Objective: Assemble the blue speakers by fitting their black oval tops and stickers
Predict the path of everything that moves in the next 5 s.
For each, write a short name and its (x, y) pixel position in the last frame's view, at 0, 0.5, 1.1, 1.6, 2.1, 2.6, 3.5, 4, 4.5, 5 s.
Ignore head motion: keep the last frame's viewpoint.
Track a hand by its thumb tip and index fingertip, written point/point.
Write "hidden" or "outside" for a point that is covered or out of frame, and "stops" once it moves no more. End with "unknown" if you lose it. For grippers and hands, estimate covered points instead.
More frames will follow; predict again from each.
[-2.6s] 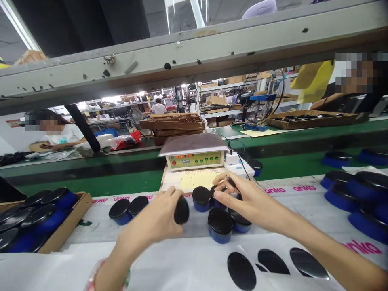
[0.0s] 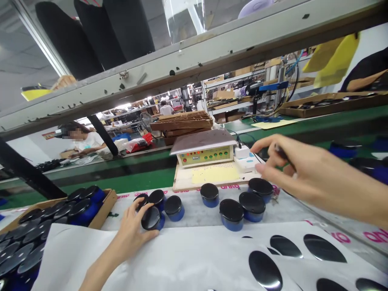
blue speaker with black top: (210, 195) (210, 195) (210, 195) (218, 190) hidden hidden hidden hidden (215, 190) (215, 190)
blue speaker with black top: (260, 190) (259, 190) (232, 186) stops
blue speaker with black top: (263, 159) (263, 159) (267, 154) (269, 151) (230, 193) (221, 191) (218, 186) (216, 188) (191, 188) (214, 208)
black test cable with plug: (280, 152) (280, 189) (270, 170) (283, 175) (260, 175) (246, 194) (250, 191) (249, 195) (255, 174) (266, 178)
left hand: (154, 226)/(154, 204) (180, 206)/(183, 197) (216, 196)/(218, 176) (219, 191)/(224, 186) (215, 182)/(235, 178) (204, 176)/(242, 192) (219, 206)/(230, 189) (217, 208)/(214, 180) (198, 205)/(197, 186) (233, 232)/(223, 198)
right hand: (257, 171)/(272, 169) (276, 196)/(278, 193) (253, 166)/(252, 164) (263, 148)/(265, 147) (234, 210)/(253, 188) (246, 199)/(253, 217) (234, 187)/(236, 196) (231, 195)/(241, 203) (253, 180)/(264, 192) (256, 213)/(248, 202)

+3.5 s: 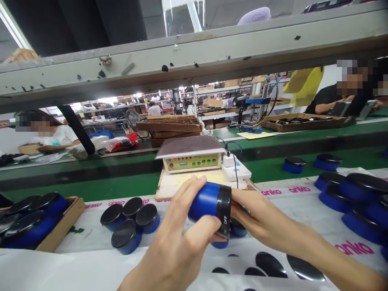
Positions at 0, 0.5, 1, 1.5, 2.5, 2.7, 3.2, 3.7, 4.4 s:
blue speaker with black top: (221, 242) (221, 242) (221, 242) (221, 242) (221, 242) (221, 242) (221, 242) (204, 227) (218, 228)
blue speaker with black top: (238, 229) (238, 229) (238, 229) (235, 216) (219, 223) (215, 219) (221, 229) (239, 219) hidden
blue speaker with black top: (210, 208) (208, 208) (175, 201) (200, 223) hidden hidden (165, 204) stops
black test cable with plug: (241, 208) (239, 212) (247, 188) (253, 190) (237, 204) (238, 201) (238, 203) (249, 213) (237, 191)
left hand: (208, 227)/(225, 213) (206, 229)/(205, 197) (182, 221)/(182, 198) (219, 251)/(210, 210) (227, 249)/(221, 194) (218, 239)/(213, 187) (167, 215)/(170, 196) (200, 243)/(206, 220) (202, 233)/(205, 206)
right hand: (224, 203)/(226, 213) (221, 212)/(230, 221) (245, 195)/(255, 209) (242, 228)/(235, 215) (218, 216)/(230, 216) (218, 210)/(225, 206) (229, 239)/(221, 232) (247, 221)/(235, 212) (227, 219)/(231, 218)

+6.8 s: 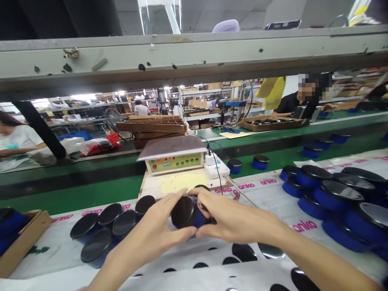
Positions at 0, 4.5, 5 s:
blue speaker with black top: (187, 213) (159, 221) (159, 221)
black test cable with plug: (206, 210) (314, 225) (314, 225)

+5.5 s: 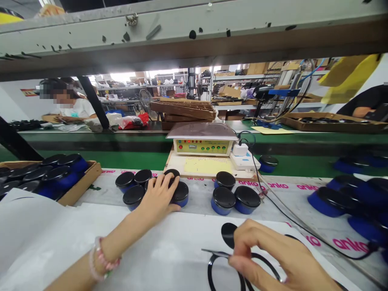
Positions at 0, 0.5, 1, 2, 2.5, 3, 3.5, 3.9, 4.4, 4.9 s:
blue speaker with black top: (179, 194) (204, 245) (207, 250) (205, 249) (204, 248) (204, 246) (205, 239) (206, 240) (197, 229) (147, 150)
blue speaker with black top: (223, 200) (223, 200) (223, 200) (223, 200) (223, 200) (223, 200) (223, 200) (213, 197) (212, 198) (176, 195)
black oval sticker: (217, 253) (213, 228) (213, 253) (212, 255) (210, 254) (209, 251) (207, 239) (207, 239) (198, 227) (147, 147)
left hand: (176, 204)/(177, 180) (206, 260)/(202, 216) (208, 270)/(204, 223) (209, 266)/(205, 224) (210, 267)/(206, 226) (209, 266)/(206, 224) (205, 263)/(224, 245) (207, 259)/(218, 234) (198, 244)/(213, 225) (151, 153)/(148, 146)
right hand: (232, 254)/(245, 270) (218, 206)/(220, 220) (212, 219)/(216, 236) (209, 227)/(218, 242) (211, 227)/(220, 241) (212, 228)/(221, 242) (222, 208)/(220, 188) (208, 207)/(204, 201) (208, 205)/(201, 203) (193, 183)/(191, 173)

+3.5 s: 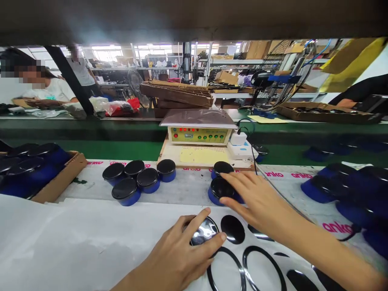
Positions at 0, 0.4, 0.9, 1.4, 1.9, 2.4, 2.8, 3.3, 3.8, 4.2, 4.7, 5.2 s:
blue speaker with black top: (204, 232) (206, 238) (199, 238) (138, 139) (132, 141) stops
blue speaker with black top: (221, 191) (211, 188) (210, 189) (172, 187) (172, 187) (168, 190) hidden hidden hidden hidden hidden hidden
blue speaker with black top: (245, 189) (245, 189) (245, 189) (245, 189) (245, 189) (245, 189) (241, 191) (236, 180) (236, 180) (236, 180) (236, 180) (250, 197)
blue speaker with black top: (222, 169) (222, 169) (222, 169) (222, 169) (212, 175) (189, 184) (191, 184) (188, 182) (186, 183) (187, 184) (186, 182) (185, 181)
blue speaker with black top: (261, 153) (261, 153) (261, 153) (261, 153) (261, 153) (261, 153) (261, 153) (265, 155) (333, 174) (341, 175) hidden hidden
black oval sticker: (204, 230) (208, 239) (201, 242) (138, 136) (131, 137) stops
left hand: (203, 255)/(223, 238) (205, 250)/(217, 227) (197, 240)/(214, 221) (143, 142)/(140, 135) (172, 166)/(175, 153) (165, 198)/(175, 172) (192, 197)/(199, 173) (188, 189)/(191, 171) (190, 192)/(190, 179) (191, 190)/(191, 173) (189, 187)/(191, 170) (188, 186)/(187, 170)
right hand: (222, 199)/(219, 179) (206, 199)/(201, 193) (206, 196)/(198, 195) (190, 174)/(188, 163) (210, 176)/(201, 167) (185, 191)/(179, 185) (242, 197)/(231, 180) (253, 150)/(253, 142) (326, 168)/(324, 157) (318, 189)/(313, 179) (242, 191)/(236, 167) (286, 228)/(274, 173)

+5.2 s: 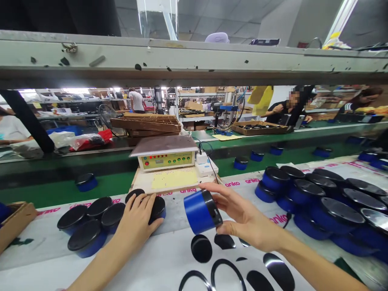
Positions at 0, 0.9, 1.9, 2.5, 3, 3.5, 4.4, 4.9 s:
blue speaker with black top: (202, 211) (200, 226) (207, 195) stops
blue speaker with black top: (156, 209) (153, 208) (166, 242) (171, 256) (169, 256) (169, 256) (171, 255) (104, 172)
black oval sticker: (201, 248) hidden (200, 252) (205, 231) (178, 255) (180, 257) (181, 253) (106, 168)
left hand: (158, 214)/(158, 196) (208, 257)/(197, 198) (174, 249)/(166, 220) (185, 286)/(174, 226) (184, 285)/(174, 227) (184, 285)/(174, 228) (182, 282)/(190, 245) (113, 174)/(110, 162)
right hand: (218, 230)/(206, 188) (215, 250)/(204, 199) (211, 258)/(195, 258) (202, 220)/(211, 226) (178, 232)/(189, 246) (177, 235)/(188, 247) (197, 218)/(202, 217) unknown

